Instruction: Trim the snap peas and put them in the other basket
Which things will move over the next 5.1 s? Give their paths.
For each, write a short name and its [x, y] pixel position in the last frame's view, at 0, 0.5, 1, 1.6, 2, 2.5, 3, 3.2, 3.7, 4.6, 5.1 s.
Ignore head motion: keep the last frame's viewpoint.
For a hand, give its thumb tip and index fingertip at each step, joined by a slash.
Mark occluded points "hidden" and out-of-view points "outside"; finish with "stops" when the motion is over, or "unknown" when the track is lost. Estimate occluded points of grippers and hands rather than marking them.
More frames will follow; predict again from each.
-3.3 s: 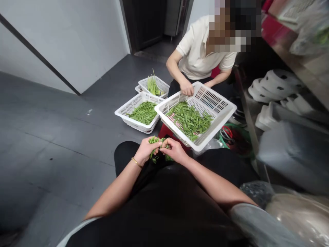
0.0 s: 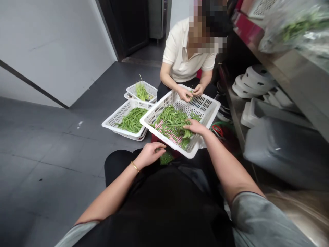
handful of snap peas: [187, 133] [193, 128] [169, 154] [174, 154] [169, 151] [167, 154] [163, 156] [159, 158] [157, 158] [172, 155] [170, 160]
left hand: [166, 152]/[168, 149] [169, 151]/[170, 150] [163, 155]/[160, 155] [144, 151]/[147, 147] [151, 157]/[153, 153] [155, 163]/[157, 162] [153, 159]/[159, 166] [151, 155]/[154, 166] [145, 154]/[147, 153] [126, 149]/[126, 151] [129, 149]/[129, 148]
right hand: [183, 128]/[184, 124] [187, 121]/[185, 122] [162, 156]/[158, 146] [166, 150]/[163, 140] [159, 146]/[162, 145] [159, 155]/[160, 153] [156, 157]/[158, 157] [155, 158]/[158, 160] [157, 160]/[157, 157] [162, 156]/[161, 153] [159, 162]/[162, 161]

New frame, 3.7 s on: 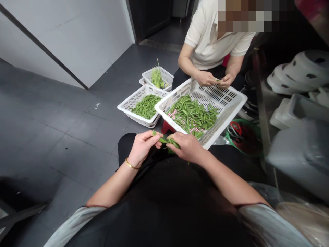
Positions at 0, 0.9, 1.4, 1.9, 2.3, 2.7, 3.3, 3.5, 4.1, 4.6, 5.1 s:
handful of snap peas: [171, 143] [186, 142] [183, 146] [178, 145] [181, 145] [179, 144] [195, 140] [169, 143] [168, 145] [187, 143] [173, 146]
left hand: [160, 137]/[161, 136] [141, 129]/[140, 131] [144, 129]/[144, 129] [170, 139]/[167, 140] [159, 131]/[157, 134] [167, 140]/[169, 144] [153, 130]/[153, 130] [157, 133]/[157, 132] [165, 143]/[160, 146] [145, 133]/[146, 138] [177, 153]/[171, 152]
right hand: [170, 144]/[170, 141] [176, 141]/[175, 138] [171, 147]/[174, 146] [171, 145]/[167, 130] [174, 147]/[169, 135] [171, 140]/[171, 139] [185, 133]/[185, 131] [170, 142]/[170, 141] [168, 141]/[170, 145] [176, 139]/[173, 132] [173, 131]/[172, 127]

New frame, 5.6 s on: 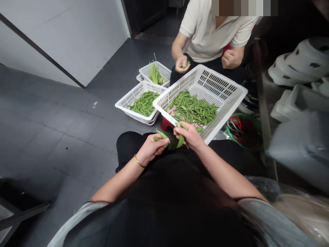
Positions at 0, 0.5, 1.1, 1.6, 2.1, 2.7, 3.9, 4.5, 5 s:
handful of snap peas: [172, 138] [166, 139] [170, 142] [162, 147] [167, 142] [145, 142] [154, 148] [157, 142] [132, 141]
left hand: [170, 138]/[168, 143] [162, 133]/[165, 137] [167, 144]/[164, 145] [164, 147]/[165, 150] [165, 146]/[166, 146] [158, 138]/[157, 139] [157, 148]/[157, 152] [165, 145]/[164, 146] [141, 132]/[140, 135]
right hand: [173, 130]/[177, 132] [166, 140]/[171, 144] [172, 145]/[175, 146] [170, 144]/[169, 143] [169, 142]/[171, 144] [172, 131]/[175, 135] [187, 126]/[187, 129] [169, 137]/[169, 142] [172, 143]/[170, 139]

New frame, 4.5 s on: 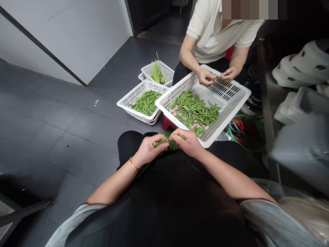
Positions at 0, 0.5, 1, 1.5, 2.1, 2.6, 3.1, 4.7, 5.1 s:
handful of snap peas: [160, 142] [135, 141] [153, 139] [165, 141] [156, 139] [160, 144] [162, 143] [151, 145] [165, 140]
left hand: [168, 145]/[166, 146] [144, 132]/[143, 134] [169, 142]/[166, 144] [170, 145]/[166, 147] [163, 136]/[157, 137] [168, 143]/[168, 139] [167, 140]/[166, 138] [164, 141]/[164, 142] [171, 141]/[171, 142]
right hand: [172, 136]/[172, 142] [175, 143]/[173, 139] [175, 128]/[174, 131] [167, 134]/[165, 134] [171, 142]/[170, 140] [171, 136]/[171, 139] [171, 137]/[172, 141] [172, 131]/[168, 129] [169, 134]/[167, 124]

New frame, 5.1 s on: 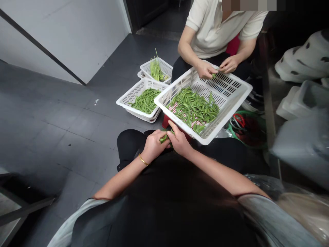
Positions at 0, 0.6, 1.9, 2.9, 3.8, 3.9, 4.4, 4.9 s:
handful of snap peas: [164, 138] [154, 137] [149, 137] [157, 142] [141, 144] [134, 142] [156, 140] [154, 137]
left hand: [170, 139]/[170, 139] [160, 132]/[156, 132] [157, 130]/[154, 131] [163, 138]/[161, 126] [149, 138]/[153, 135] [143, 136]/[144, 133] [168, 138]/[166, 132] [161, 130]/[158, 134]
right hand: [168, 132]/[166, 121] [172, 133]/[169, 132] [178, 132]/[180, 134] [165, 136]/[165, 139] [163, 139]/[162, 132] [167, 131]/[164, 128] [172, 121]/[168, 117] [171, 131]/[168, 131]

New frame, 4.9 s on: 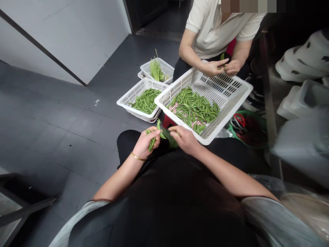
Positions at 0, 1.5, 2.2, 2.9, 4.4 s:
handful of snap peas: [154, 137] [153, 144] [168, 140] [155, 152] [149, 140]
left hand: [161, 130]/[158, 134] [158, 134]/[157, 139] [174, 143]/[172, 139] [159, 149]/[162, 155] [159, 140]/[158, 138]
right hand: [171, 131]/[168, 130] [162, 136]/[162, 142] [165, 128]/[161, 128] [165, 143]/[164, 143] [174, 132]/[176, 135]

